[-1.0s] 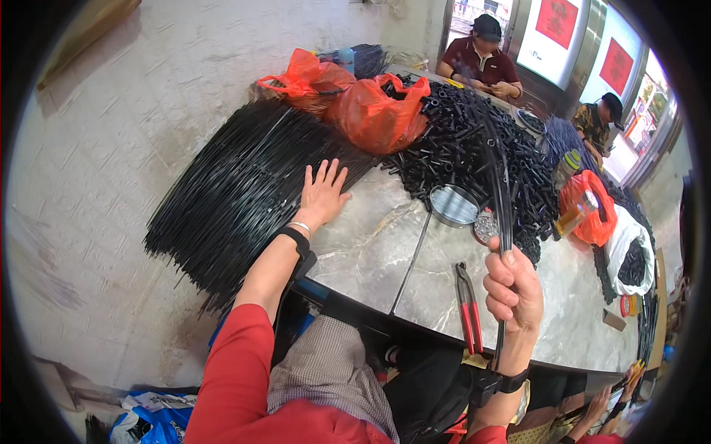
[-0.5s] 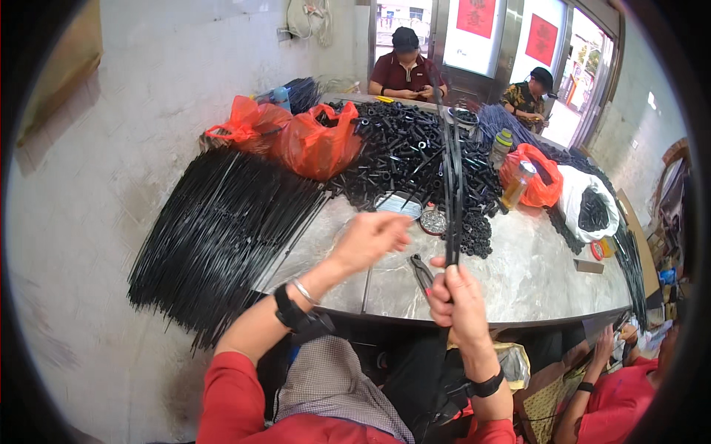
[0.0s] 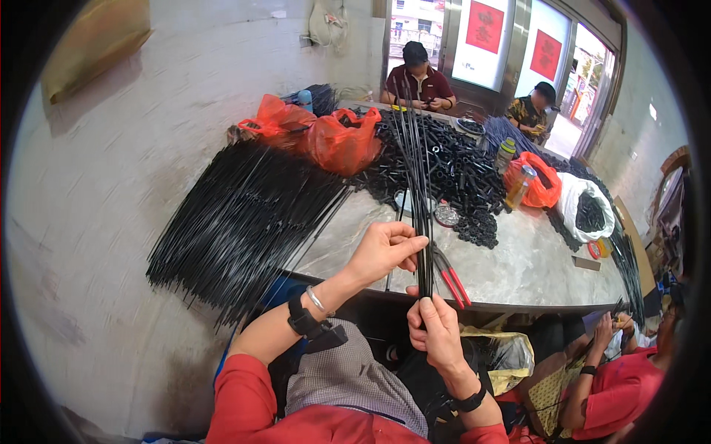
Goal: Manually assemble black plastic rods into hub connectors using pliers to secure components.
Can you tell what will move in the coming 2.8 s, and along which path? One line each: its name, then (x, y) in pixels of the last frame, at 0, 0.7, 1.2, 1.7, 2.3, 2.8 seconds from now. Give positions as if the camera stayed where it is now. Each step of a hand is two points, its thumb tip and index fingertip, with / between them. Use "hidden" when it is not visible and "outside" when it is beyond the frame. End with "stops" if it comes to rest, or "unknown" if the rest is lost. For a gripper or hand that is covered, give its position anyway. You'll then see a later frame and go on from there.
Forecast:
bundle of thin black rods: (423, 222) (392, 243) (412, 236) (418, 244) (426, 254) (446, 272)
left hand: (423, 240)/(421, 244) (410, 248)/(413, 255) (423, 247)/(431, 260) (394, 232)/(395, 244) (431, 221)/(436, 236) (477, 245)/(469, 267)
right hand: (426, 300)/(410, 293) (415, 307)/(400, 299) (424, 307)/(401, 305) (503, 293)/(495, 278) (404, 297)/(394, 298) (392, 281)/(385, 280)

